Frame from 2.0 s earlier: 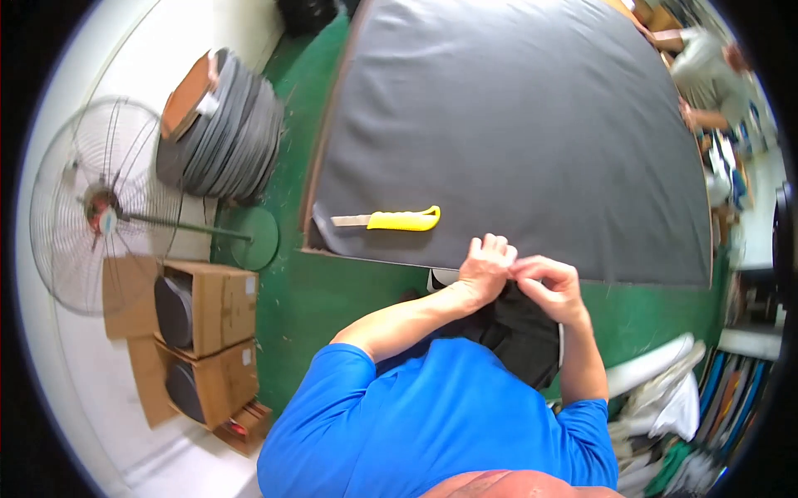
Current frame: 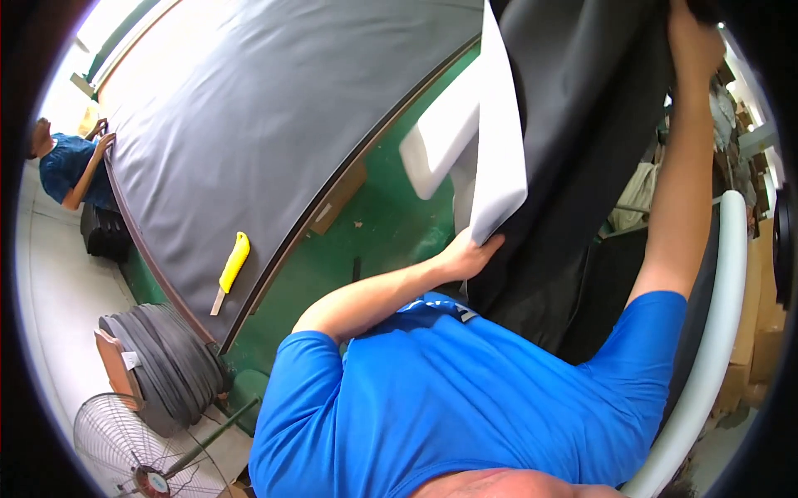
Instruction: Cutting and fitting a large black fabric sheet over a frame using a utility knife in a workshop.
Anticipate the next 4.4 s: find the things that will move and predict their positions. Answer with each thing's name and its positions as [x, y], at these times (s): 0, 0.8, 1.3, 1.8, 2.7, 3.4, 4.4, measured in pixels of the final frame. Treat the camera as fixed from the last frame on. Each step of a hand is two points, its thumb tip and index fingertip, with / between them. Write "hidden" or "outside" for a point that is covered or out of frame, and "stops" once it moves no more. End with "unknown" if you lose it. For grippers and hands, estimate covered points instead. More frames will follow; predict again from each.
black fabric sheet with white backing: [574, 137] [546, 255] outside [283, 46] [355, 54] [347, 72] [332, 76]
left hand: [503, 236]/[505, 218] [568, 255]/[549, 256] unknown

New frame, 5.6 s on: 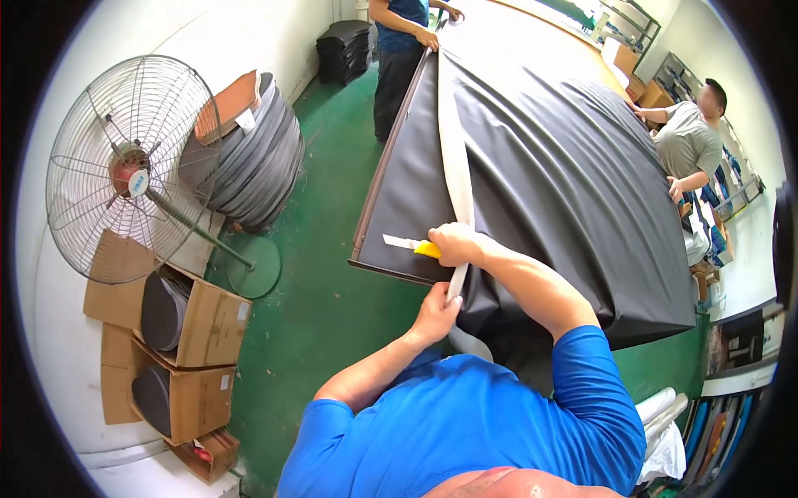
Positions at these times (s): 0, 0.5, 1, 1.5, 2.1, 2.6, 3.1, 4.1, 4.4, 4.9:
yellow utility knife: [421, 248] [505, 227] [559, 241] [551, 239] [554, 248] [554, 248] [554, 248] [554, 248] [554, 242] [389, 245]
black fabric sheet with white backing: [549, 205] [537, 193] [533, 189] [522, 186] [565, 189] [661, 230] [672, 238] [579, 197] [506, 182] [445, 185]
left hand: [459, 296]/[455, 289] [380, 271]/[366, 272] [370, 276]/[372, 284] [364, 273]/[362, 285] [348, 272]/[345, 279] [313, 271]/[302, 265] [378, 278]/[364, 266] [365, 279]/[348, 254] [380, 275]/[359, 276] [377, 273]/[365, 274]
right hand: [444, 253]/[440, 245] [500, 236]/[500, 227] [552, 246]/[556, 243] [552, 254]/[564, 241] [608, 295]/[620, 291] [668, 335]/[669, 338] [668, 335]/[666, 334] [584, 269]/[599, 243] [561, 257]/[569, 241] [414, 251]/[411, 246]

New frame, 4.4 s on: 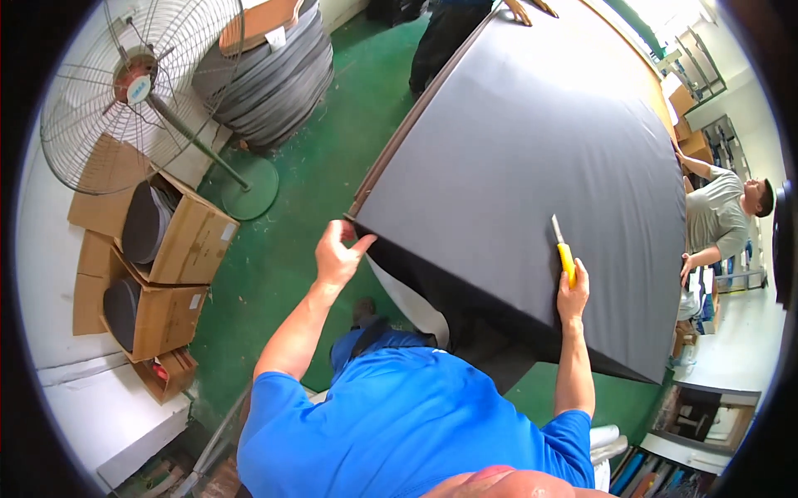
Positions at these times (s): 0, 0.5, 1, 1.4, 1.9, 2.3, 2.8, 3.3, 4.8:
yellow utility knife: [565, 255] [392, 213] [368, 222] [433, 252] [551, 315] [569, 322] [644, 369] [664, 384] [669, 388]
black fabric sheet with white backing: [549, 187] [477, 166] [477, 166] [500, 189] [531, 214] [555, 230] [588, 270] [586, 268] [582, 269]
left hand: [373, 237]/[351, 232] [371, 235]/[357, 233] [366, 227]/[344, 189] [357, 229]/[381, 202] [416, 290]/[450, 249] [507, 312]/[525, 289] [477, 307]/[506, 288] [470, 305]/[494, 287] [469, 306]/[491, 287]
right hand: [566, 272]/[579, 259] [418, 227]/[416, 219] [388, 224]/[393, 223] [450, 253]/[456, 261] [561, 317]/[563, 321] [576, 329]/[575, 326] [646, 374]/[645, 371] [665, 389]/[666, 387] [672, 390]/[674, 393]

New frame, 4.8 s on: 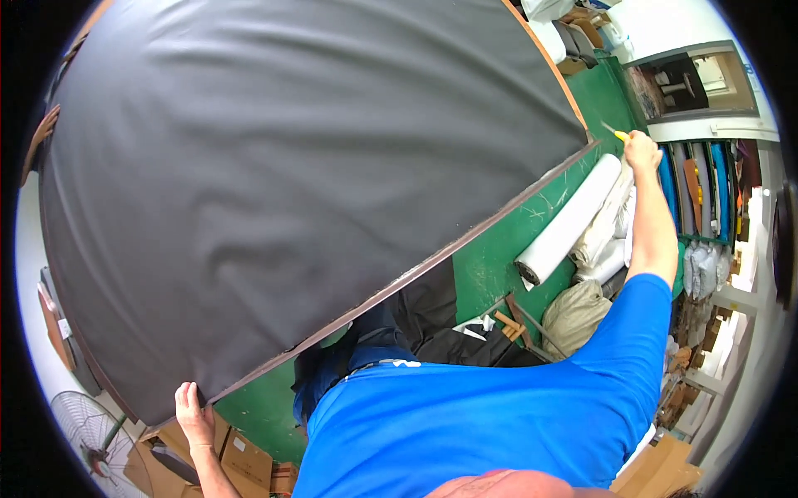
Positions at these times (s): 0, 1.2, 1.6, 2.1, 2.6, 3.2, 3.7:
yellow utility knife: [621, 134] [139, 378] [146, 394] stops
black fabric sheet with white backing: [287, 168] [114, 278] [116, 281] [192, 234] [204, 258] [145, 306] [145, 306]
black fabric sheet with white backing: [426, 305] [426, 305] [426, 305] [426, 305] [426, 305] [287, 445] outside
left hand: [203, 406]/[191, 383] [216, 370]/[208, 361] [215, 376]/[207, 365] [213, 387]/[195, 375] [210, 386]/[192, 376] [247, 442]/[249, 440] outside
right hand: [629, 136]/[636, 135] [146, 370]/[134, 362] [141, 362]/[126, 348] [410, 99]/[427, 80] [362, 310]/[379, 278] [261, 419]/[254, 414] [361, 476]/[377, 478]

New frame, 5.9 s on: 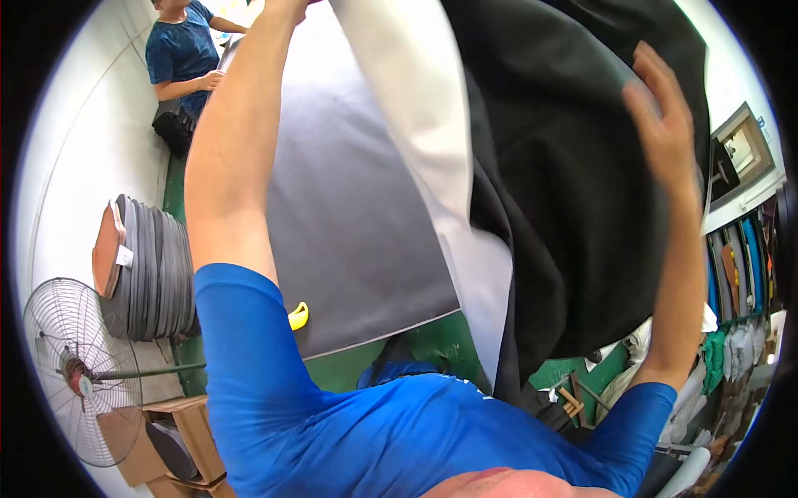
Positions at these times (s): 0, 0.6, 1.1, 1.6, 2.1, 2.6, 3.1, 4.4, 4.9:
yellow utility knife: [298, 316] [298, 316] [298, 316] [298, 316] [298, 316] [298, 316] [273, 315] [416, 238] [417, 244]
black fabric sheet with white backing: [549, 174] [507, 185] [522, 194] [512, 180] [462, 198] [453, 205] [363, 213] [317, 222] [321, 217]
left hand: outside [344, 164]/[329, 164] [455, 241]/[445, 260] [417, 252]/[425, 258] [251, 327]/[260, 324] [319, 310]/[328, 321] [346, 344]/[346, 357] [242, 356]/[242, 368] [242, 355]/[241, 370]
right hand: [630, 89]/[640, 53] [557, 258]/[560, 248] [623, 251]/[622, 248] [616, 232]/[614, 230] [636, 231]/[633, 232] [553, 160]/[550, 152] [298, 315]/[280, 300] [431, 249]/[433, 233] [436, 253]/[436, 235]

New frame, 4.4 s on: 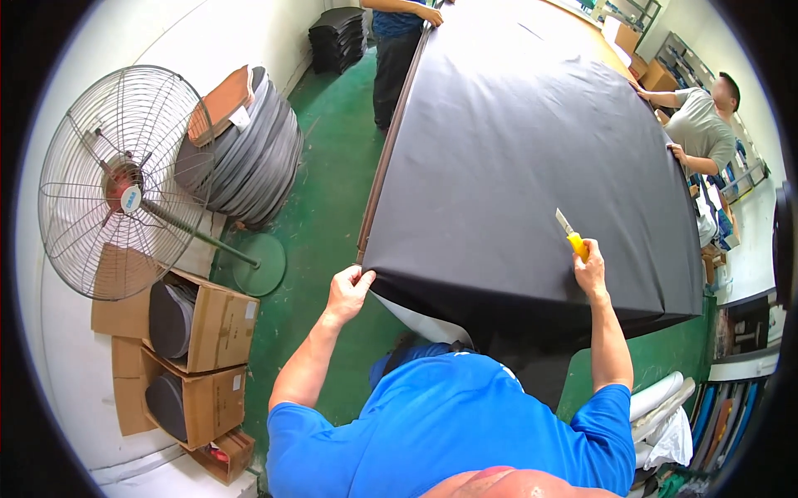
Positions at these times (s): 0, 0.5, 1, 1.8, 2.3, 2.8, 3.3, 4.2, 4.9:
yellow utility knife: [575, 239] [569, 245] [569, 245] [568, 244] [575, 253] [575, 253] [575, 253] [569, 245] [417, 244]
black fabric sheet with white backing: [530, 187] [534, 185] [533, 186] [560, 193] [596, 205] [657, 219] [666, 226] [568, 194] [481, 181]
left hand: [373, 273]/[364, 286] [373, 272]/[360, 287] [373, 272]/[360, 286] [367, 273]/[355, 284] [342, 269]/[330, 283] [308, 265]/[304, 267] [333, 277]/[324, 270] [372, 280]/[353, 248] [376, 273]/[355, 230]
right hand: [577, 253]/[583, 241] [575, 259]/[581, 245] [574, 258]/[580, 244] [567, 259]/[579, 241] [634, 291]/[641, 290] [683, 313]/[685, 319] [688, 316]/[688, 320] [582, 256]/[596, 229] [440, 250]/[432, 244]

